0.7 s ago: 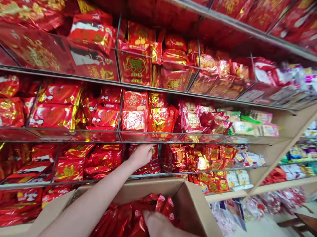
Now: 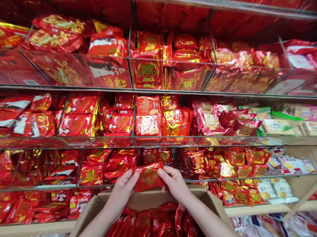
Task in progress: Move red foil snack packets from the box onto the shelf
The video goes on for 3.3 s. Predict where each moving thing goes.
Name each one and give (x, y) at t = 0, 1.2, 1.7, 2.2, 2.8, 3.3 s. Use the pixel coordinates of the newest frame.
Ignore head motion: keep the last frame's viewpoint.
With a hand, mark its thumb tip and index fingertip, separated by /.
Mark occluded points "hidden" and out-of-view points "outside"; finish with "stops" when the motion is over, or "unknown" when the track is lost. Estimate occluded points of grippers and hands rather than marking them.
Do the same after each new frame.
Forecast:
red foil packet with gold emblem: (148, 178) (152, 161) (150, 164) stops
red foil packet with gold emblem: hidden hidden hidden hidden (153, 216) (161, 196)
left hand: (141, 173)/(144, 171) (149, 196)/(153, 195) unknown
right hand: (160, 171)/(154, 176) (152, 161)/(156, 152) (152, 159)/(156, 158) (156, 235)/(159, 234) (160, 201)/(159, 205) (164, 199)/(163, 187)

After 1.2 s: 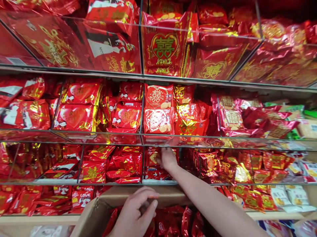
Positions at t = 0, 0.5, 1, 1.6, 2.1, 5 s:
red foil packet with gold emblem: (158, 158) (155, 161) (157, 164) (157, 164) (157, 164) hidden
red foil packet with gold emblem: hidden hidden hidden (163, 226) (170, 202) (154, 160)
right hand: (157, 158)/(161, 148) (158, 157)/(162, 155) outside (171, 209)/(168, 212) (176, 206)/(173, 191) (151, 159)/(159, 147)

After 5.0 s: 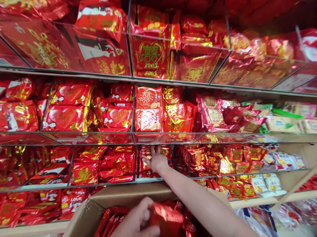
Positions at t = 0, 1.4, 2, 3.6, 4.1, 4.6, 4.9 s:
red foil packet with gold emblem: (147, 159) (150, 167) hidden hidden hidden hidden hidden
red foil packet with gold emblem: (166, 219) (155, 207) (150, 168) (150, 159) (149, 163) (151, 169) (151, 169)
left hand: (159, 214)/(160, 200) (143, 191)/(147, 196) (146, 201)/(148, 191) unknown
right hand: (144, 158)/(152, 146) (162, 196)/(164, 184) (155, 166)/(156, 155) (150, 166)/(156, 163) (151, 174)/(157, 165) (152, 208)/(151, 203) (155, 224)/(154, 198)

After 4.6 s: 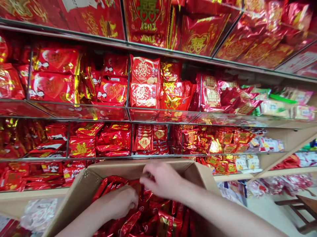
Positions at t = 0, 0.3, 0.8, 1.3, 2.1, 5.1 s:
red foil packet with gold emblem: hidden (140, 188) (144, 170) (143, 173) (153, 142) hidden
left hand: (132, 202)/(138, 212) (137, 166)/(144, 163) (131, 159)/(134, 153) (138, 169)/(134, 150) (141, 172)/(143, 167) unknown
right hand: (143, 176)/(143, 173) (144, 186)/(145, 168) (150, 178)/(147, 171) (161, 163)/(159, 149) (155, 144)/(159, 140) (144, 151)/(153, 145)

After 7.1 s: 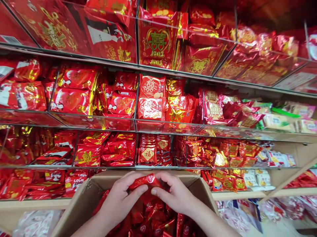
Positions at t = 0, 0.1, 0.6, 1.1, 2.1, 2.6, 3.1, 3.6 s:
red foil packet with gold emblem: (145, 182) (148, 178) (162, 146) (161, 146) (161, 146) (161, 146) (163, 144) (165, 150)
left hand: (145, 185)/(149, 177) (141, 181)/(144, 168) (139, 183)/(146, 171) (141, 185)/(149, 176) (141, 188)/(149, 183) outside/(155, 233) outside (144, 181)/(148, 178)
right hand: (154, 189)/(152, 184) (160, 177)/(156, 171) (164, 147)/(165, 144) (168, 143)/(165, 143) (165, 145)/(164, 141) (168, 147)/(165, 143) (161, 149)/(159, 147) (157, 181)/(157, 176)

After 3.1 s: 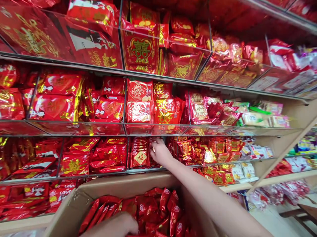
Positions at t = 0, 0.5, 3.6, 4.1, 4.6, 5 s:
red foil packet with gold emblem: hidden (141, 187) (155, 147) (156, 151) stops
red foil packet with gold emblem: hidden hidden hidden (141, 211) (135, 184) (134, 182)
left hand: outside (135, 185)/(139, 182) unknown
right hand: (153, 151)/(151, 150) (147, 184)/(148, 179) (145, 159)/(149, 146) (142, 183)/(139, 176) (142, 181)/(144, 166) (144, 176)/(144, 171)

